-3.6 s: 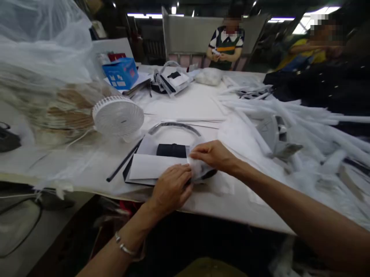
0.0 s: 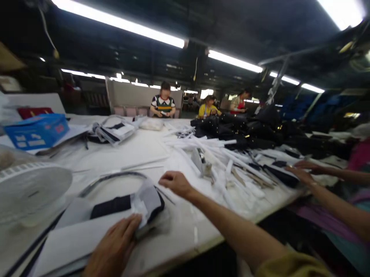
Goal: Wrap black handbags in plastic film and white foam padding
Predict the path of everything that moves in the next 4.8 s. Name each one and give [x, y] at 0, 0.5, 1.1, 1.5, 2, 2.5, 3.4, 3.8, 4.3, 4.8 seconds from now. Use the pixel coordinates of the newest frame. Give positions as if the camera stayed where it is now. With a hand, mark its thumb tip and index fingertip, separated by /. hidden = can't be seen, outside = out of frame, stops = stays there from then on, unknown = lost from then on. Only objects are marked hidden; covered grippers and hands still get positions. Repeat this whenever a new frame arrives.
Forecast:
black handbag with white padding: [101, 225] [106, 230] [103, 227] [102, 225] [103, 223] [105, 226] [107, 228] [108, 230] [104, 228] [103, 226]
small piece of clear tape: hidden hidden hidden hidden [210, 170] [210, 176] [124, 208] [129, 208] [133, 208] hidden
left hand: [126, 237]/[142, 219] [132, 235]/[142, 217] [129, 236]/[141, 217] [132, 236]/[141, 216] [131, 235]/[141, 216] [133, 236]/[143, 220] [133, 231]/[140, 219] [133, 231]/[140, 220] [134, 232]/[141, 220] [135, 234]/[141, 222]
right hand: [160, 183]/[161, 184] [226, 170]/[226, 174] [207, 158]/[208, 157] [206, 155]/[207, 156] [212, 168]/[212, 170] [209, 168]/[215, 173] [137, 209]/[140, 205] [138, 207]/[136, 194] [108, 198]/[107, 189] [120, 207]/[113, 199]

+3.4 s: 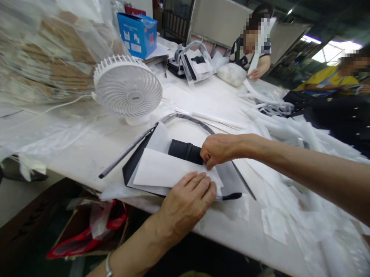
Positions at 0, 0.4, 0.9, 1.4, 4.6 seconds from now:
black handbag with white padding: [179, 166] [178, 166] [179, 166] [179, 164] [205, 175]
left hand: [210, 195]/[216, 185] [210, 195]/[215, 186] [210, 196]/[216, 187] [207, 196]/[216, 189] [167, 208]/[193, 200]
right hand: [210, 169]/[212, 165] [205, 164]/[206, 149] [191, 141]/[186, 128] [214, 168]/[204, 150] [190, 224]/[193, 186]

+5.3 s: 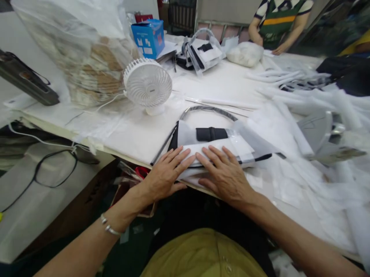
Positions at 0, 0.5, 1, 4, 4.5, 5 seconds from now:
black handbag with white padding: [211, 146] [210, 149] [213, 150] [216, 146] [216, 143] [217, 141]
left hand: [183, 182]/[194, 157] [172, 190]/[156, 174] [176, 175]/[168, 171] [193, 163]/[201, 154] unknown
right hand: [201, 177]/[196, 155] [203, 180]/[198, 156] [203, 177]/[196, 155] [203, 160]/[198, 150] unknown

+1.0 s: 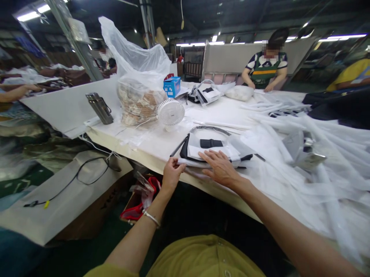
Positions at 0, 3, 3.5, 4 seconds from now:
left hand: [186, 163]/[181, 162] [198, 158]/[203, 152] unknown
right hand: [205, 169]/[200, 153] [204, 156]/[201, 150] unknown

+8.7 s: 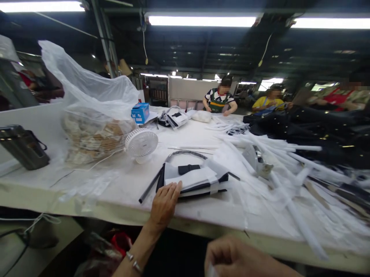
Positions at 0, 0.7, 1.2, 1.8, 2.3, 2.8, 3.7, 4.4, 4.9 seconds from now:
black handbag with white padding: [191, 178] [183, 158] [188, 172] [185, 172] [184, 173] [188, 172] stops
translucent plastic film strip: [213, 271] [189, 194] [188, 180] [187, 163] [173, 163] [168, 172] [171, 168] [179, 193] [187, 219]
left hand: [176, 193]/[182, 185] [156, 178]/[157, 166] [159, 191]/[169, 181] [169, 186]/[177, 179] [169, 186]/[177, 179] [171, 186]/[176, 179] [172, 187]/[179, 178] unknown
right hand: [205, 264]/[206, 265] [186, 176]/[188, 179] unknown

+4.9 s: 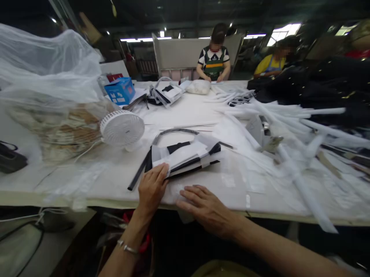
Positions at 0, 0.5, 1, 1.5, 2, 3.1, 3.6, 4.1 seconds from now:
black handbag with white padding: [182, 158] [199, 156] [198, 157] [194, 158] stops
translucent plastic film strip: [182, 209] [194, 198] [190, 171] [182, 175] [188, 180] [183, 175] stops
left hand: [165, 176]/[168, 166] [184, 178]/[189, 168] [184, 182]/[189, 172] [183, 185]/[182, 172] [180, 184]/[184, 172] [183, 185]/[185, 176] [183, 186]/[186, 183] [184, 185]/[183, 177]
right hand: [194, 210]/[182, 204] [199, 211]/[197, 214] [197, 169]/[190, 170] [190, 179]/[183, 175] [196, 186]/[187, 188] [184, 180]/[187, 180] [187, 183]/[187, 177] [186, 178]/[186, 179]

